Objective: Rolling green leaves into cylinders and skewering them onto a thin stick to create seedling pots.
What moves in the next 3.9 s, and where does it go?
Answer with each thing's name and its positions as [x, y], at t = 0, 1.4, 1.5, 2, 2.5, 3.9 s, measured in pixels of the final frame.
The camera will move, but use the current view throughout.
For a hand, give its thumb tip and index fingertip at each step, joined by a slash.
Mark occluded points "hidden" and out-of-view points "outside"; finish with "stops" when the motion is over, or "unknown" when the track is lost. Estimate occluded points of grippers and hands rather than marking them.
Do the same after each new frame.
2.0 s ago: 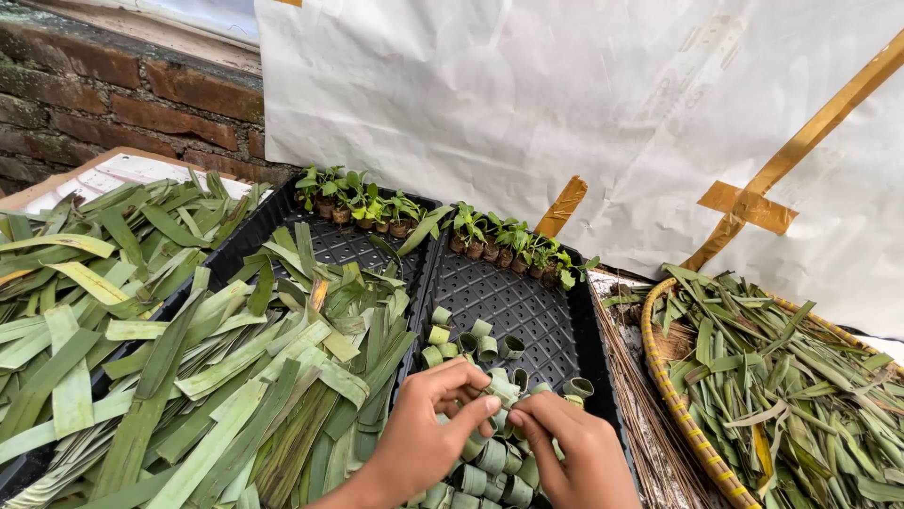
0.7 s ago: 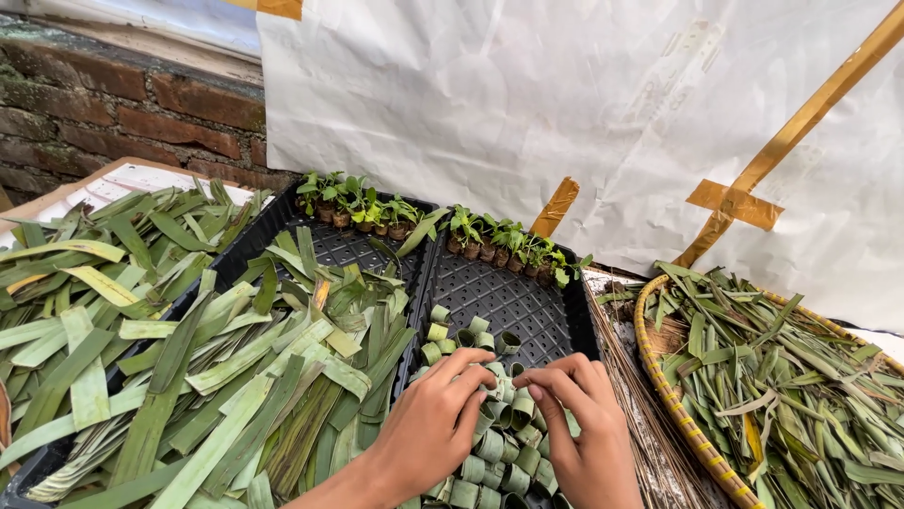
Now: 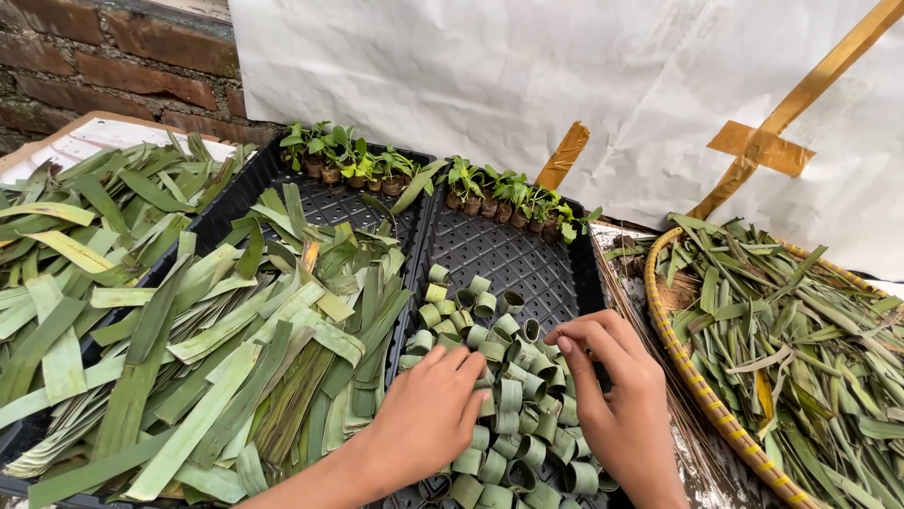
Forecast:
green leaf strip: hidden hidden hidden hidden [388, 388] [547, 375]
left hand: [483, 393]/[476, 387] [239, 442]/[302, 422] [257, 452]/[288, 449] [306, 442]/[304, 417] [348, 429]/[351, 425] [411, 400]/[481, 360]
right hand: [564, 340]/[546, 344] [322, 430]/[318, 424] [329, 434]/[311, 413] [310, 418]/[308, 418] [420, 382]/[429, 336] [580, 355]/[573, 357]

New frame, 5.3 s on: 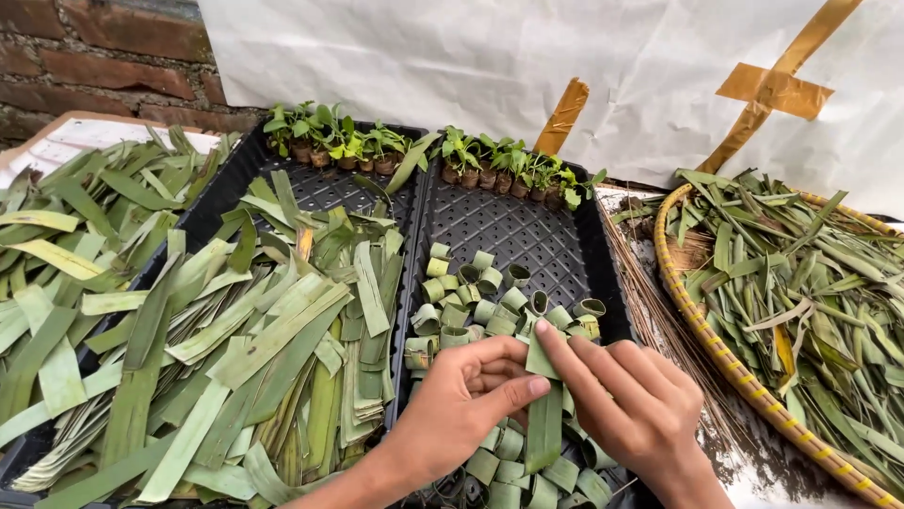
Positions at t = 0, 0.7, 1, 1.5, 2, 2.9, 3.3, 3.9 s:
green leaf strip: [545, 396] [502, 365] [496, 356] [488, 353] [506, 357] [519, 349] [486, 320] [506, 339]
left hand: [551, 384]/[553, 375] [503, 368]/[515, 360] [476, 344]/[498, 331] [476, 348]/[489, 329] [490, 359]/[504, 341] [501, 360]/[508, 356] [475, 330]/[483, 328] [496, 346]/[506, 343]
right hand: [563, 365]/[544, 328] [524, 367]/[510, 333] [507, 375]/[496, 346] [492, 401]/[504, 356] [507, 376]/[519, 375] [515, 365]/[530, 379] [538, 360]/[529, 360] [546, 352]/[535, 350]

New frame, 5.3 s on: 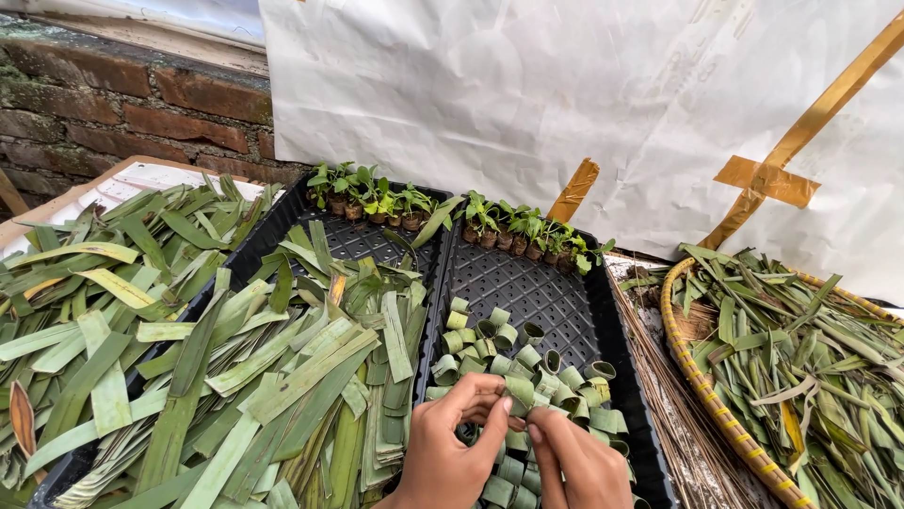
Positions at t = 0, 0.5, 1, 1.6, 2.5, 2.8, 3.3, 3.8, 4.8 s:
green leaf strip: [518, 393] [521, 393] [528, 404] [527, 416] [509, 403] [514, 409] [516, 403] [515, 409] [520, 420]
left hand: [508, 404]/[509, 395] [510, 406]/[512, 401] [511, 420]/[514, 407] [514, 432]/[520, 428] [501, 393]/[504, 410] [506, 401]/[513, 414] [512, 410]/[507, 423] [511, 411]/[503, 422] [523, 441]/[515, 442]
right hand: [537, 428]/[528, 426] [538, 428]/[532, 417] [536, 430]/[528, 431] [534, 429]/[534, 459] [531, 419]/[518, 436] [532, 425]/[527, 441] [527, 422]/[524, 440] [518, 434]/[538, 463] [537, 439]/[555, 479]

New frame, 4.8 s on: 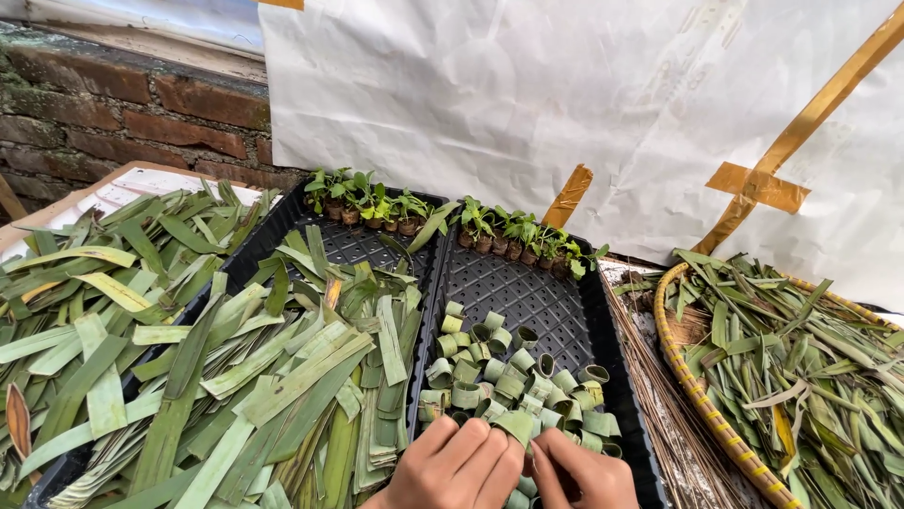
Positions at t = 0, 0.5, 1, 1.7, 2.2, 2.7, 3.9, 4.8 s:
green leaf strip: [514, 426] [507, 390] [511, 388] hidden hidden hidden hidden hidden
left hand: [516, 446]/[508, 448] [502, 401]/[504, 404] [486, 390]/[494, 379] [513, 424]/[511, 427] [507, 424]/[503, 425] [512, 423]/[508, 430] [387, 462]/[390, 445] [386, 466]/[395, 436]
right hand: [532, 445]/[550, 486] [540, 430]/[525, 432] [544, 419]/[536, 422] [543, 422]/[541, 424] [521, 427]/[523, 430] [527, 429]/[524, 432] [503, 459]/[491, 460] [489, 463]/[487, 477]

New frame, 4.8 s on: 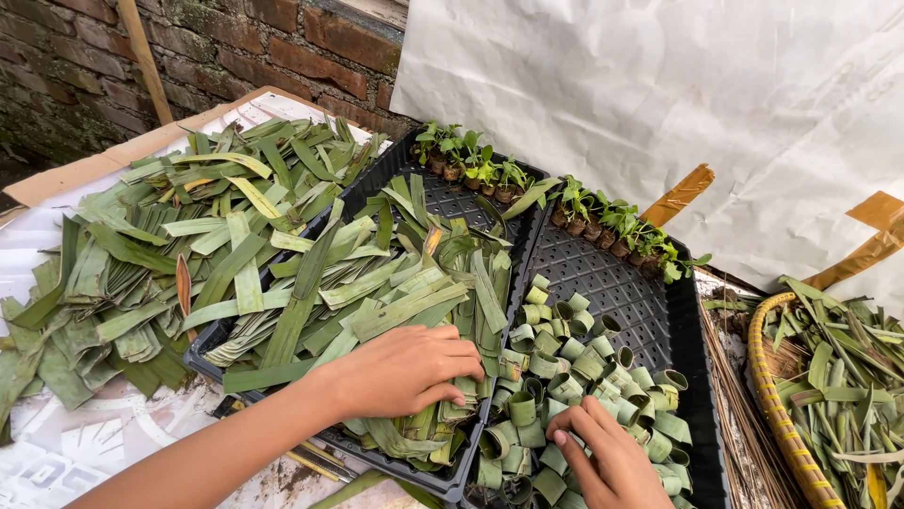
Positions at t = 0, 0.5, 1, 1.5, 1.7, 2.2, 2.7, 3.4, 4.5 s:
green leaf strip: hidden hidden hidden hidden hidden [577, 326] [644, 377] [623, 442] [604, 415]
left hand: [464, 404]/[474, 381] [456, 385]/[465, 373] [440, 372]/[457, 383] [445, 377]/[454, 395] [465, 390]/[461, 396] [509, 319]/[510, 274] [588, 366]/[594, 356] [630, 441]/[626, 436] [608, 418]/[609, 409]
right hand: [556, 430]/[549, 442] [546, 434]/[549, 444] [542, 438]/[547, 447] [545, 438]/[547, 446] [551, 436]/[554, 445] [622, 403]/[600, 404] [704, 403]/[694, 377] [660, 402]/[660, 390] [635, 410]/[636, 397]

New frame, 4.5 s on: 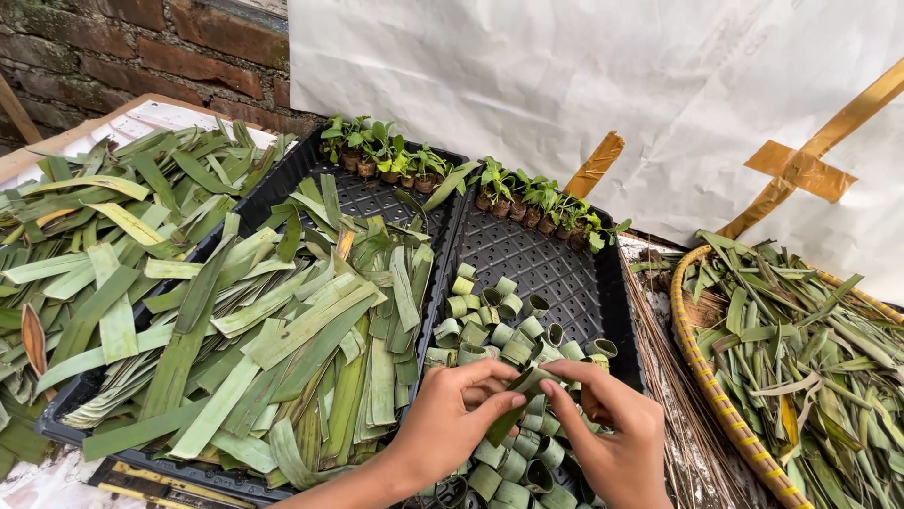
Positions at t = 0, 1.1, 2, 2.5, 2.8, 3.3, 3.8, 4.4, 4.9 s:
green leaf strip: [520, 396] [515, 379] [553, 384] [548, 386] [511, 342] [517, 354] [519, 366] [529, 389] [521, 375]
left hand: [525, 398]/[526, 389] [518, 380]/[528, 357] [532, 404]/[535, 392] [538, 408]/[539, 397] [507, 363]/[507, 358] [511, 371]/[511, 369] [512, 382]/[513, 373] [519, 400]/[520, 405] [511, 372]/[526, 373]
right hand: [546, 387]/[547, 374] [520, 412]/[548, 398] [559, 386]/[560, 409] [545, 388]/[547, 409] [551, 382]/[536, 386] [537, 395]/[529, 412] [533, 405]/[532, 415] [535, 411]/[537, 429] [535, 396]/[543, 426]

